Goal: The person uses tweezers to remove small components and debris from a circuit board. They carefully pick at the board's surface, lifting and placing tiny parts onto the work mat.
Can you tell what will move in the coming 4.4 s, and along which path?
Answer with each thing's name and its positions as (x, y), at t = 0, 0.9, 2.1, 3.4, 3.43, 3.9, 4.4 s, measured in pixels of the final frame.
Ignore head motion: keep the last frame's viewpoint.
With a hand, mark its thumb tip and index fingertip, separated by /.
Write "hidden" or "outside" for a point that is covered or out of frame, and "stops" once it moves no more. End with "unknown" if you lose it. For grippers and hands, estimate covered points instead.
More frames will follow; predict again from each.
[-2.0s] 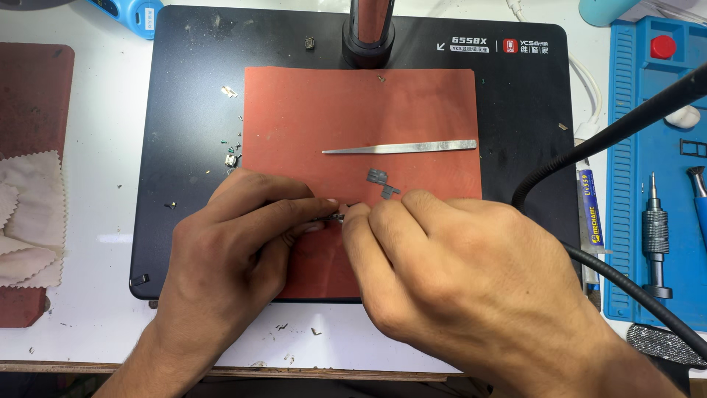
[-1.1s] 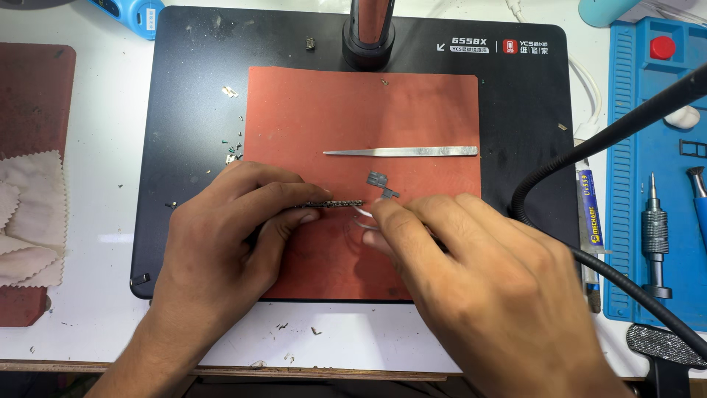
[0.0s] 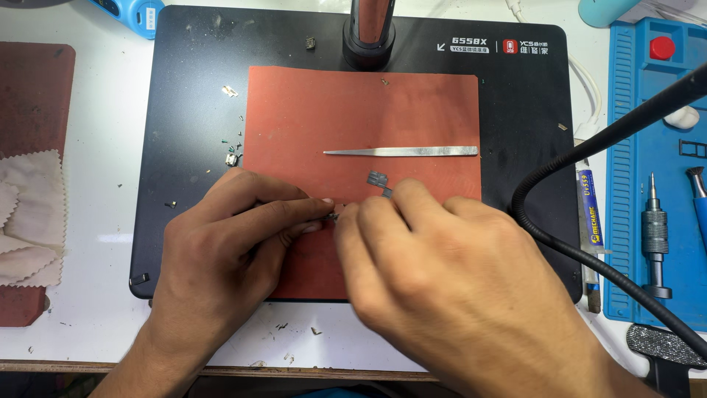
narrow phone circuit board: (315, 218) (294, 209) (294, 183) (297, 158) (298, 158) (296, 157) (278, 157)
curved-tip metal tweezers: hidden (385, 221) (402, 210) (415, 196) (415, 196) (405, 203) (373, 236)
left hand: (291, 228)/(320, 202) (284, 213)/(316, 197) (326, 199)/(334, 188) (285, 151)/(297, 137) (281, 148)/(295, 131) (264, 134)/(277, 121) (247, 120)/(275, 124)
right hand: (381, 253)/(378, 211) (353, 214)/(365, 220) (371, 195)/(378, 190) (376, 182)/(380, 167) (377, 183)/(381, 167) (363, 189)/(392, 186) (338, 218)/(377, 206)

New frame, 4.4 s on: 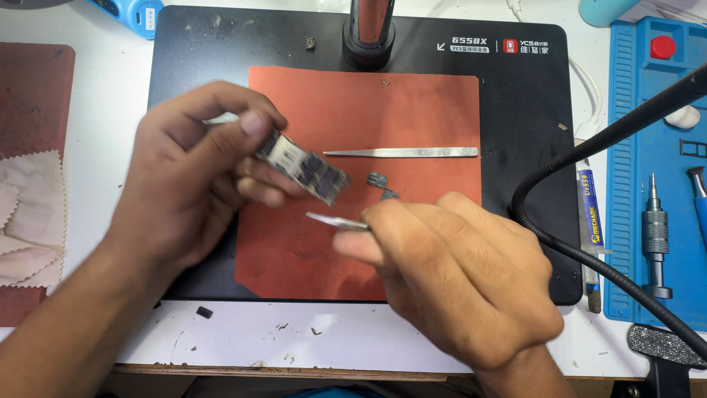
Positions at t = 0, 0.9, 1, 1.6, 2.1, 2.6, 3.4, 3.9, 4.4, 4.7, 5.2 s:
narrow phone circuit board: (282, 154) (283, 138) (287, 141) (287, 142) (298, 156) (304, 164) (310, 173) (310, 165) (301, 152) (288, 135) (282, 130)
curved-tip metal tweezers: (376, 231) (392, 199) (386, 197) (395, 196) (403, 188) (400, 187) (396, 186) (398, 187) (387, 198) (389, 203) (400, 196)
left hand: (251, 117)/(279, 121) (255, 121)/(256, 116) (258, 122)/(258, 117) (248, 134)/(247, 116) (268, 164)/(262, 143) (279, 170)/(275, 148) (291, 173)/(289, 158) (294, 162)/(284, 142) (269, 139)/(276, 122) (253, 119)/(262, 104) (266, 128)/(267, 102)
right hand: (341, 213)/(380, 201) (349, 197)/(381, 176) (348, 195)/(373, 173) (359, 194)/(377, 179) (374, 190)/(384, 183) (373, 191)/(373, 183) (373, 187)/(366, 209) (369, 185)/(381, 201) (349, 186)/(380, 198) (349, 197)/(375, 190) (353, 197)/(379, 167)

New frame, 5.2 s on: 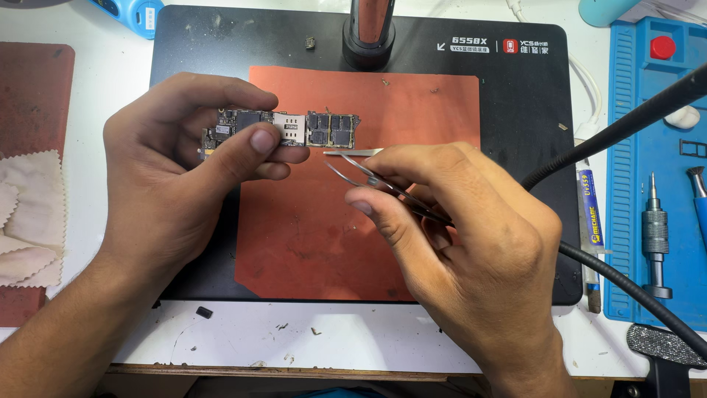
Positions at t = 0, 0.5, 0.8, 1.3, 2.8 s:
narrow phone circuit board: (281, 129) (283, 135) (288, 144) (289, 162) (284, 155)
curved-tip metal tweezers: (400, 196) (400, 188) (402, 190) (396, 203) (404, 216)
left hand: (265, 128)/(265, 101) (270, 137)/(278, 108) (272, 134)/(284, 128) (248, 133)/(283, 152) (282, 154)/(290, 146)
right hand: (352, 197)/(378, 166) (352, 186)/(368, 157) (353, 189)/(369, 157) (346, 201)/(358, 161) (364, 206)/(362, 174)

